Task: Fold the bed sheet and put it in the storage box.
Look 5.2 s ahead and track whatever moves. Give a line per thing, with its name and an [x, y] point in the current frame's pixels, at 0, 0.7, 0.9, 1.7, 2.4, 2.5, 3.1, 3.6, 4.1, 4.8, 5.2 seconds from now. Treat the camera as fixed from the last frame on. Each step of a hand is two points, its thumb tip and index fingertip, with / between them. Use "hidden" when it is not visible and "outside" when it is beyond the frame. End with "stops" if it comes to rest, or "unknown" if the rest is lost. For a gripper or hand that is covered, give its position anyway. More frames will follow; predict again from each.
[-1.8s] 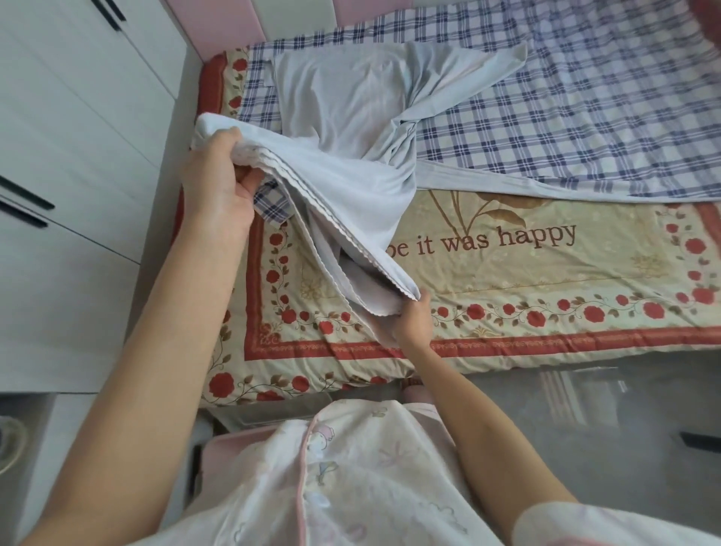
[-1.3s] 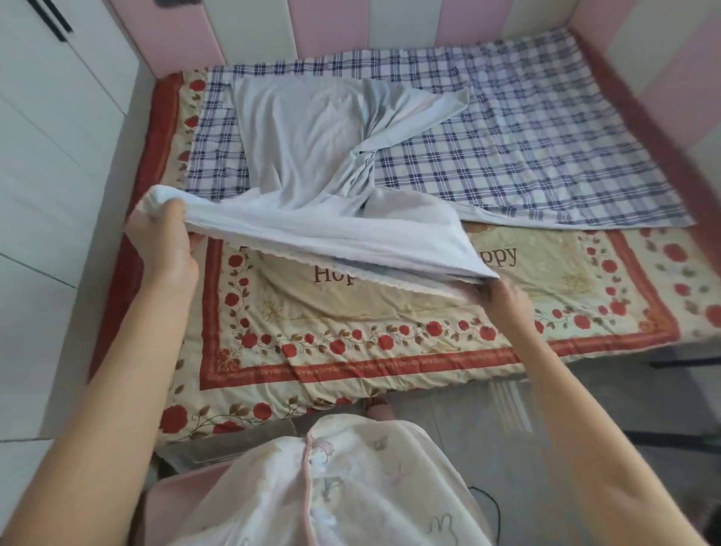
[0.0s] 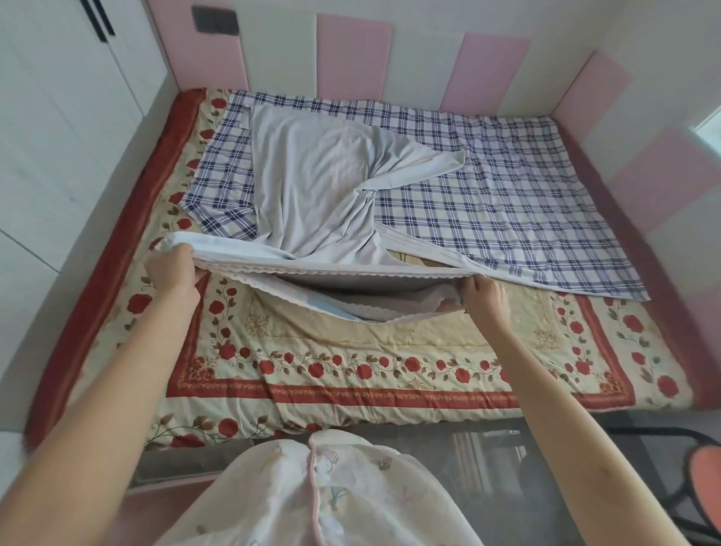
light grey bed sheet: [324, 214] [320, 208] [327, 173] [310, 215] [318, 313] [318, 304] outside outside [309, 209] [314, 258] [303, 312]
left hand: [188, 251]/[174, 242] [182, 274]/[171, 261] [167, 149]/[161, 139] [175, 162]/[177, 167] [257, 463]/[228, 451] [243, 459]/[223, 452] outside outside [281, 302]/[275, 305] [235, 354]/[222, 360] [211, 453]/[206, 450]
right hand: [468, 280]/[467, 297] [472, 269]/[468, 266] [499, 187]/[491, 172] [559, 200]/[565, 183] [490, 535]/outside [471, 518]/[477, 532] unknown

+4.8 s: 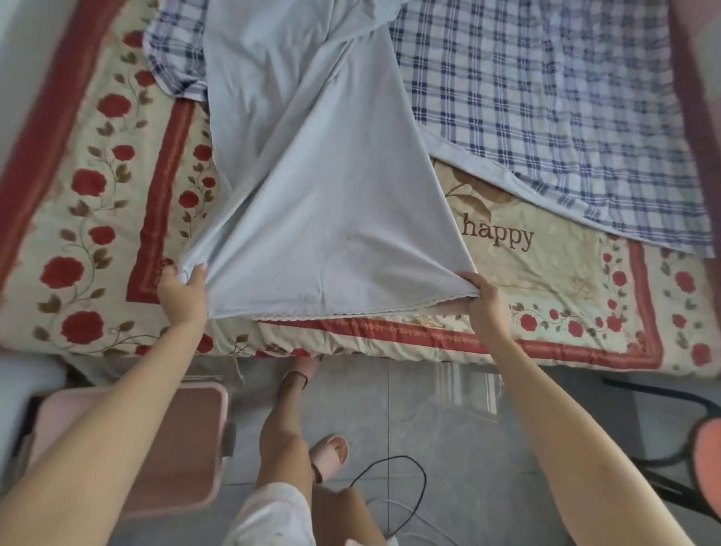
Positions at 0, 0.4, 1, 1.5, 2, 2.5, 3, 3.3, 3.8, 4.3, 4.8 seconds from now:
light grey bed sheet: [315, 141] [295, 220] [272, 168] [263, 172] [268, 158] [254, 156] [234, 147] [220, 144] [234, 177] [271, 210] [304, 257]
left hand: [198, 266]/[181, 270] [173, 377]/[166, 373] [193, 308]/[198, 289] [176, 288]/[178, 280] [228, 282]/[218, 267] [186, 292]/[185, 288] [175, 283]/[179, 295] [162, 283]/[172, 298] [177, 305]/[174, 326] [170, 370]/[177, 371] [278, 349]/[282, 352]
right hand: [478, 300]/[458, 275] [437, 390]/[415, 355] [277, 259]/[252, 245] [267, 208]/[250, 205] [266, 217]/[245, 210] [224, 158]/[220, 161] [195, 166]/[196, 169] [179, 159]/[182, 164] [189, 221]/[183, 204] [340, 326]/[359, 300] [390, 313]/[400, 318]

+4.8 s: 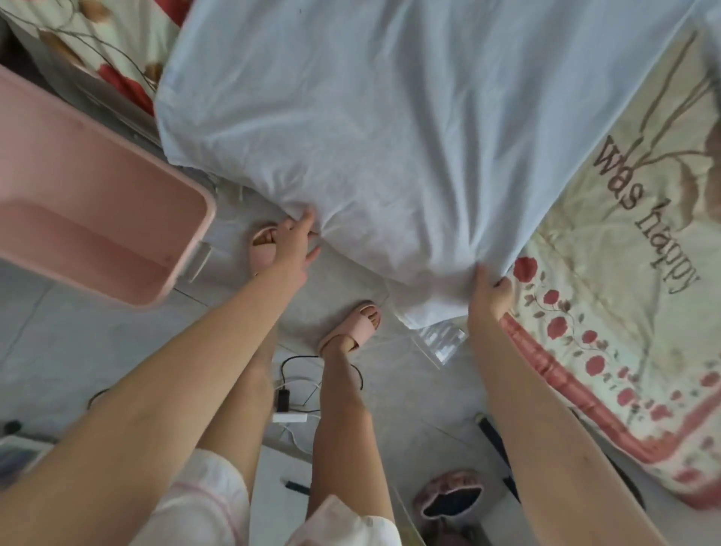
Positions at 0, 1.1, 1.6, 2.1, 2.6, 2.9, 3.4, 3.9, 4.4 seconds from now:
light grey bed sheet: [434, 101] [486, 57] outside outside outside outside outside outside outside
left hand: [312, 209]/[314, 214] [383, 201]/[357, 137] [409, 26]/outside [411, 5]/outside outside outside outside outside outside
right hand: [481, 265]/[484, 276] [502, 172]/[528, 132] [438, 26]/outside outside outside outside outside outside outside

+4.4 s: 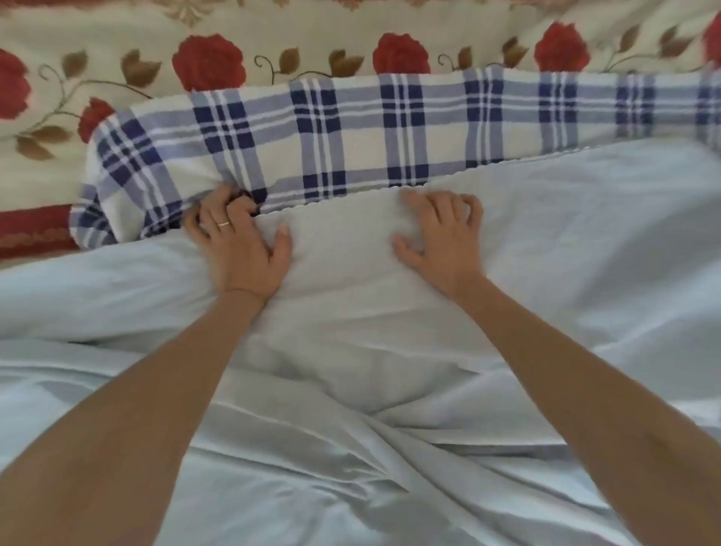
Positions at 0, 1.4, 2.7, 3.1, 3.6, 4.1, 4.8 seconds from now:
light grey bed sheet: [338, 394] [360, 489] [377, 298] [485, 300] [533, 267] [542, 286] [532, 274]
left hand: [275, 216]/[244, 209] [257, 347]/[270, 339] [262, 164]/[239, 129] [480, 166]/[451, 164] [478, 164]/[450, 162] stops
right hand: [397, 233]/[410, 192] [521, 339]/[508, 310] [509, 105]/[529, 91] [628, 187]/[624, 152] [650, 89]/[662, 71] [687, 175]/[657, 149] [606, 145]/[611, 94]

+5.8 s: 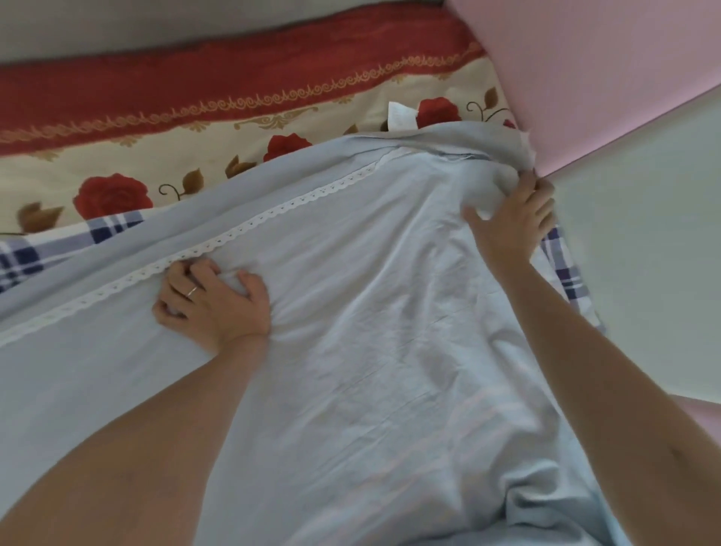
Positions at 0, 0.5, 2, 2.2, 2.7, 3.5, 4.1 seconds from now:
light grey bed sheet: [304, 394] [306, 386] outside outside outside outside outside
left hand: [238, 275]/[212, 278] [238, 275]/[212, 278] outside outside outside outside outside
right hand: [468, 205]/[526, 185] [451, 195]/[465, 149] outside outside [204, 492]/[199, 466] [201, 384]/[178, 364] outside/[264, 527]

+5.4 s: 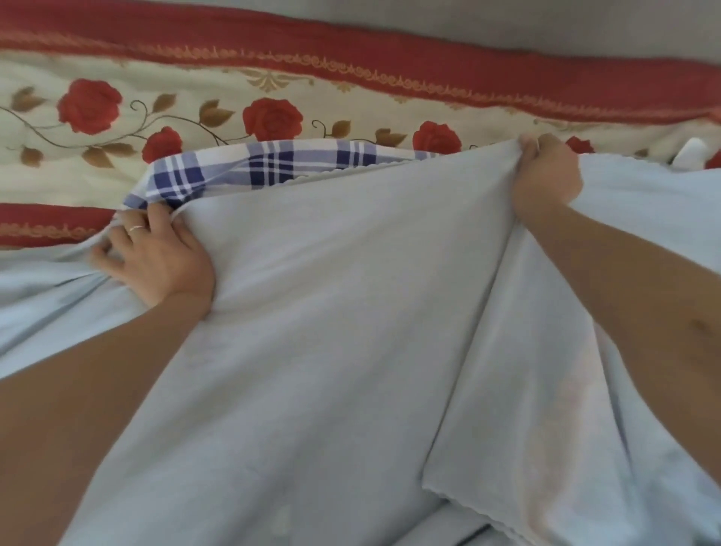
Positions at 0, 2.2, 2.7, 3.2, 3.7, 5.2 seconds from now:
light grey bed sheet: [315, 371] hidden [460, 399] [346, 390] [184, 449] outside

